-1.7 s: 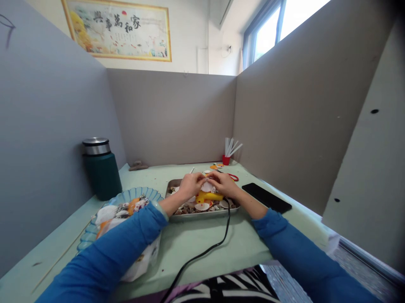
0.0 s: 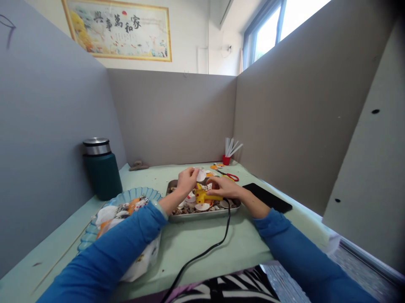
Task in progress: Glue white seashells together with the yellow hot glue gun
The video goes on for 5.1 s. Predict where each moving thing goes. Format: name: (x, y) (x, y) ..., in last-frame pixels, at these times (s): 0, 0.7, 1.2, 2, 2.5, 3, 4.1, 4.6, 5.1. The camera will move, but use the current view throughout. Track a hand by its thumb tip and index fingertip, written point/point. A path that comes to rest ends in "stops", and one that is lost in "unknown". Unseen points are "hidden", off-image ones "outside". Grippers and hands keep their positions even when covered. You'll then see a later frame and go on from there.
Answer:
yellow hot glue gun: (206, 196) (212, 171) (217, 164) (213, 167) (213, 168) (214, 168) (216, 164) (219, 164) (215, 170)
white seashell piece: (201, 175) (187, 170) (196, 173) (199, 175) (198, 174) stops
left hand: (199, 170)/(199, 177) (187, 171)/(188, 171) (194, 172)/(192, 172) stops
right hand: (207, 194)/(206, 186) (214, 174)/(213, 177) (216, 171)/(212, 171) (212, 174)/(210, 178) (211, 175)/(210, 178) (210, 177)/(212, 180) (214, 174)/(217, 178) (216, 174)/(216, 169) (213, 181)/(212, 169)

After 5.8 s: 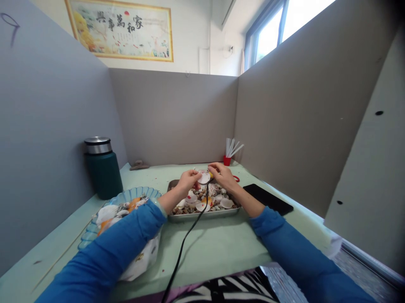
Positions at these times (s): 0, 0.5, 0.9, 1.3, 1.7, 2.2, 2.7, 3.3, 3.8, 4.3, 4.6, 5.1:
white seashell piece: (204, 177) (201, 174) (203, 174) (206, 181) (206, 182) stops
left hand: (204, 174)/(199, 175) (201, 170)/(197, 173) (203, 171)/(199, 173) (208, 175)/(204, 176) (208, 173)/(204, 176) (210, 175)/(206, 175) (209, 176)/(206, 176) stops
right hand: (210, 167)/(208, 168) (212, 177)/(210, 179) (211, 172)/(208, 169) (207, 176)/(206, 174) (209, 175)/(207, 176) (209, 175)/(209, 176) (210, 176)/(209, 177) (210, 176)/(209, 179) stops

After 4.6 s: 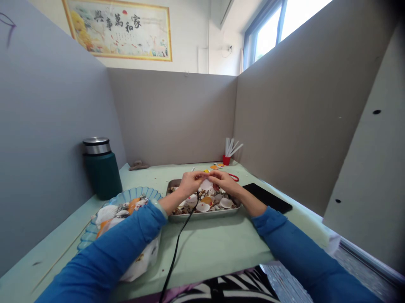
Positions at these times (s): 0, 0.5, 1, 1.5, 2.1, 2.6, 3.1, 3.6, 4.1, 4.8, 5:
left hand: (205, 177)/(208, 176) (205, 177)/(208, 176) (208, 177)/(207, 175) (208, 176)/(204, 183) (207, 176)/(203, 185) (208, 177)/(205, 186) (210, 176)/(207, 187) (211, 176)/(207, 187) (211, 176)/(210, 188) stops
right hand: (208, 178)/(207, 179) (208, 179)/(206, 179) (207, 178)/(206, 180) (208, 177)/(206, 179) (208, 174)/(210, 181) (207, 176)/(210, 187) stops

